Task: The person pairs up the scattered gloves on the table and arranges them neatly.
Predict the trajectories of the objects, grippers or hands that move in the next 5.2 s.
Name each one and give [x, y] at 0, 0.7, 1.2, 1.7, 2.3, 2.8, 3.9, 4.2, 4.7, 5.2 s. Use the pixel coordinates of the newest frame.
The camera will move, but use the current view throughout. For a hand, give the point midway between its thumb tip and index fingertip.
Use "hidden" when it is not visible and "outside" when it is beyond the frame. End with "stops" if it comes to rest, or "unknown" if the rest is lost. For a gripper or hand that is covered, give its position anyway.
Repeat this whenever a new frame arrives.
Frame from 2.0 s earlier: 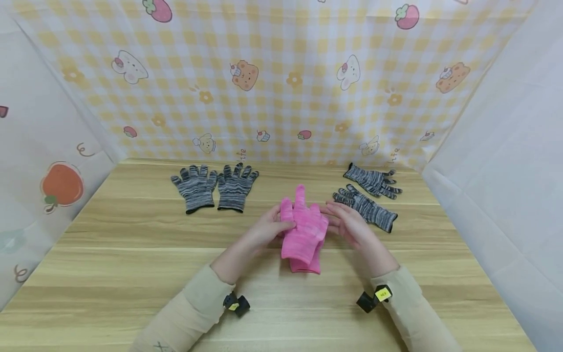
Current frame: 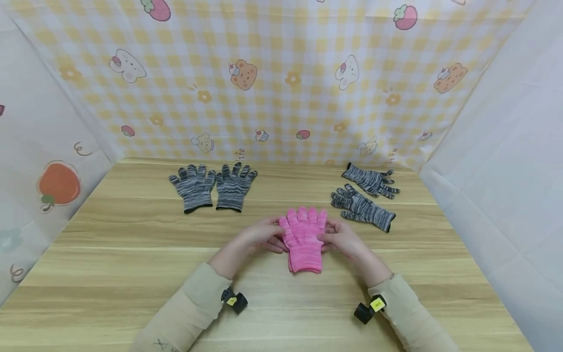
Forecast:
left hand: [284, 229] [277, 224] [278, 227] [281, 225] [279, 227] [281, 223] [279, 227] [280, 226] [291, 212] [302, 214]
right hand: [315, 230] [315, 233] [315, 232] [316, 233] [317, 232] [316, 232] [322, 240] [321, 241] [314, 242] [307, 256]

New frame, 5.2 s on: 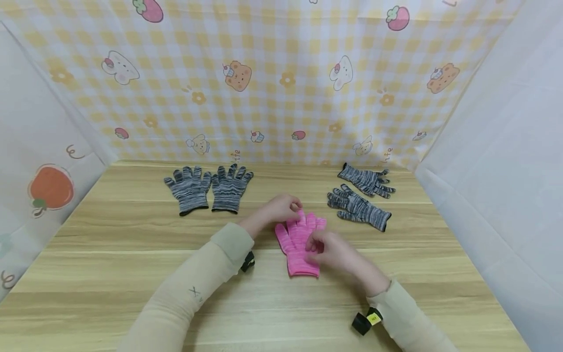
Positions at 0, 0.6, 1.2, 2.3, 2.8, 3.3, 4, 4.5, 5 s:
left hand: [298, 214] [298, 216] [296, 212] [296, 211] [295, 212] [294, 213] [281, 206] [253, 191] [228, 183]
right hand: [303, 257] [303, 261] [304, 262] [303, 262] [304, 260] [303, 258] [296, 234] [288, 216] [274, 203]

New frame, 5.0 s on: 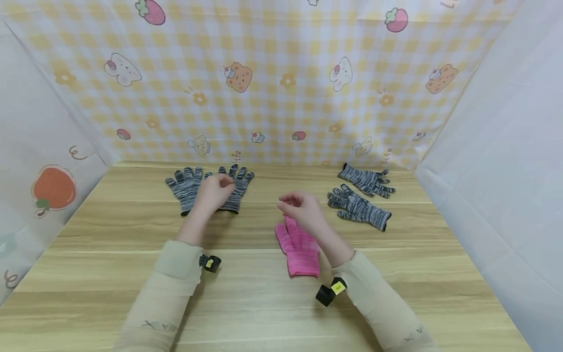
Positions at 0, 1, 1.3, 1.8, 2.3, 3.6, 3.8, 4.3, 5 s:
gray striped knit glove: [234, 192] [234, 192] [234, 192] [234, 192] [234, 192] [232, 194] [232, 197] [235, 202] [234, 212]
left hand: [229, 183] [210, 182] [210, 183] [210, 184] [209, 183] [215, 189] [216, 191] [220, 193] [215, 199]
right hand: [275, 203] [256, 194] [254, 190] [253, 187] [251, 190] [240, 198] [236, 202] [241, 205] [244, 212]

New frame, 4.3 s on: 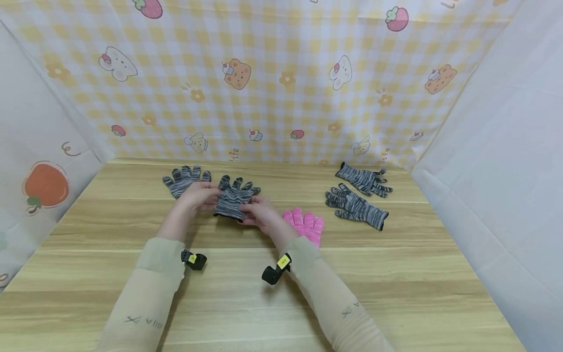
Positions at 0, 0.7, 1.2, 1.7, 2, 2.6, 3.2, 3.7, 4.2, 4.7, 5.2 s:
gray striped knit glove: [233, 200] [233, 211] [234, 221] [236, 227] [236, 231] [234, 241] stops
left hand: [218, 192] [212, 198] [212, 204] [218, 210] [219, 214] [218, 222] [218, 221] [215, 217] [216, 223] [219, 229] [219, 232]
right hand: [238, 203] [242, 211] [244, 219] [247, 226] [247, 230] [247, 239] [249, 242] [252, 239] [246, 247] [239, 259] [242, 263]

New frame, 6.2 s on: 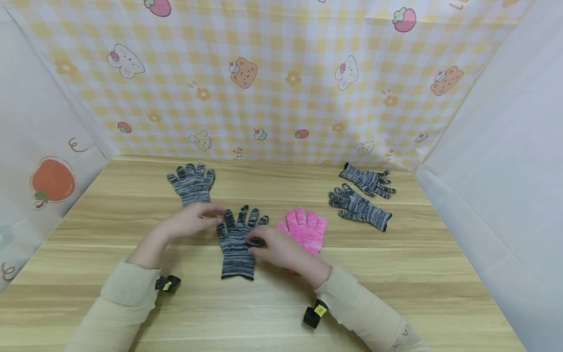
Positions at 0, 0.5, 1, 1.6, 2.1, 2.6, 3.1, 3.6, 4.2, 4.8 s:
left hand: [220, 216] [207, 204] [190, 193] [175, 185] [165, 183] unknown
right hand: [243, 246] [239, 235] [233, 218] [223, 200] [216, 194] [215, 189] [212, 187] [210, 188] [207, 189] [204, 191]

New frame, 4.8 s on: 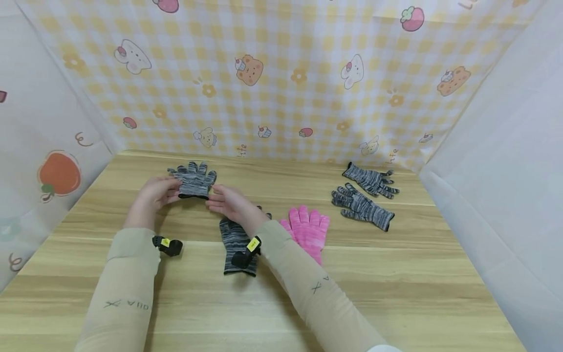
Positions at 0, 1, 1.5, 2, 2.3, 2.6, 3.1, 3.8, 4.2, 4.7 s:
gray striped knit glove: [194, 183] [196, 187] [196, 192] [198, 192] [201, 195] [202, 198] [206, 201] [217, 206] [221, 209] [225, 209]
left hand: [174, 179] [176, 184] [177, 185] [181, 181] [181, 185] [178, 191] [182, 195] [193, 196] [198, 200] [201, 200]
right hand: [208, 188] [208, 192] [202, 197] [206, 195] [208, 196] [211, 199] [216, 206] [226, 209] [231, 210] [232, 208]

